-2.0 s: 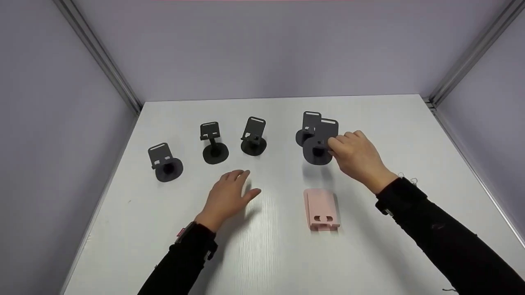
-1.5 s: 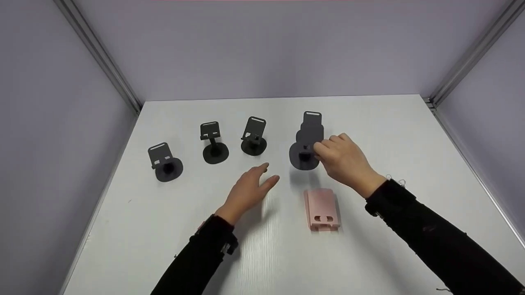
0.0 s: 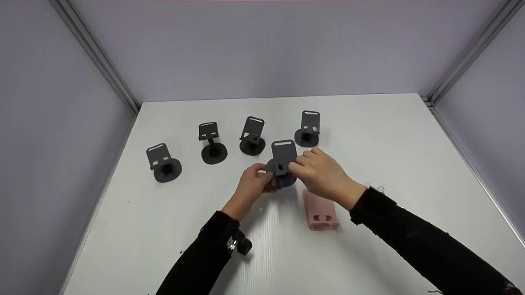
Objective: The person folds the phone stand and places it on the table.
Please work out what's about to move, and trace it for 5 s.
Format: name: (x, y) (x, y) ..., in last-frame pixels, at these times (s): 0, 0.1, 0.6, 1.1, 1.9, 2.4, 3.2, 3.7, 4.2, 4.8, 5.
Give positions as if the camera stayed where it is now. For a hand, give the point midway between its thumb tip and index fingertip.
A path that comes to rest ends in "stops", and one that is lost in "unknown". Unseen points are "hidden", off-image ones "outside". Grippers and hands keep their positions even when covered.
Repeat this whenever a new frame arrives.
dark gray phone stand with round base: (282, 166) (282, 166) (280, 169) (281, 171) (282, 175) (284, 179) (286, 178) (285, 180) stops

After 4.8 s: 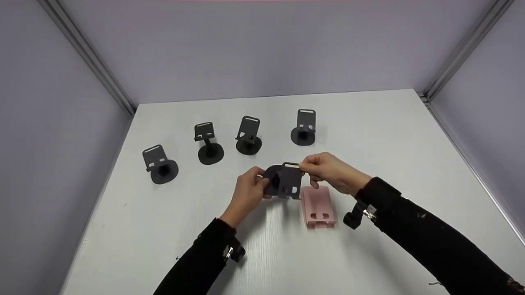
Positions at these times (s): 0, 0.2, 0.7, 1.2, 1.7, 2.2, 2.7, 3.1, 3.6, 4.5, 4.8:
dark gray phone stand with round base: (283, 180) (283, 182) (284, 184) (284, 183) (282, 182) (281, 181) (281, 180) (279, 177) (273, 174) stops
right hand: (299, 171) (299, 173) (297, 177) (294, 178) (292, 178) (290, 178) (290, 177) (291, 169) (285, 169) (284, 179) (284, 181)

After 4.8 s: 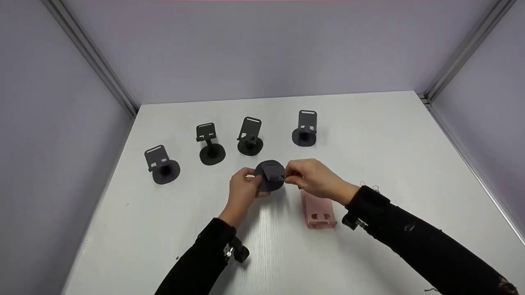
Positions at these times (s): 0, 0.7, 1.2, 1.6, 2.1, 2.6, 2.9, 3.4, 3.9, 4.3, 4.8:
dark gray phone stand with round base: (270, 175) (270, 178) (270, 178) (271, 177) (274, 177) (274, 179) (276, 183) (279, 196) (279, 205) stops
left hand: (260, 176) (260, 178) (261, 178) (263, 177) (264, 176) (264, 178) (266, 182) (267, 197) (265, 199) stops
right hand: (285, 181) (284, 185) (284, 189) (281, 193) (280, 198) (281, 197) (285, 200) (288, 211) (287, 218) stops

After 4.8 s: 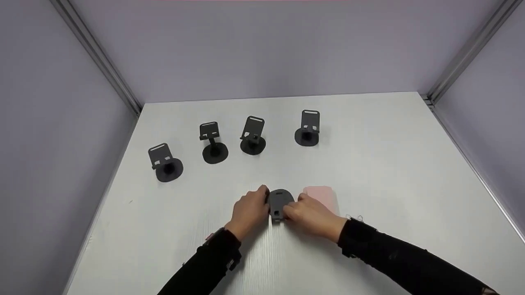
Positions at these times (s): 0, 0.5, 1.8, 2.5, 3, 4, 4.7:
left hand: (266, 202) (265, 199) (241, 186) (238, 190) (237, 191) unknown
right hand: (287, 218) (288, 217) (309, 167) (322, 145) (322, 141) (315, 142) (309, 140)

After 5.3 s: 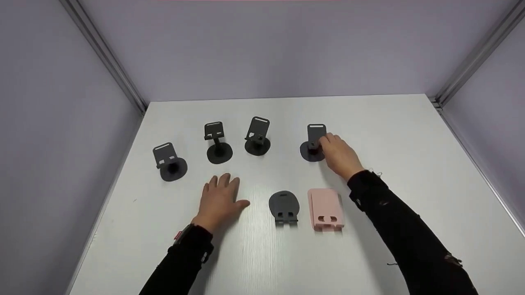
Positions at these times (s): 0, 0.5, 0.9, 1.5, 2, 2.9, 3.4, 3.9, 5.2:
dark gray phone stand with round base: (314, 143) (317, 148) (312, 145) (293, 152) (276, 164) (271, 174) (274, 176) (278, 180) (283, 185)
left hand: (241, 191) (241, 191) (241, 191) (257, 171) (264, 168) (260, 178) (262, 180) (266, 181) (271, 184)
right hand: (322, 148) (325, 151) (322, 150) (303, 161) (289, 173) (288, 177) (291, 165) (292, 169) (295, 175)

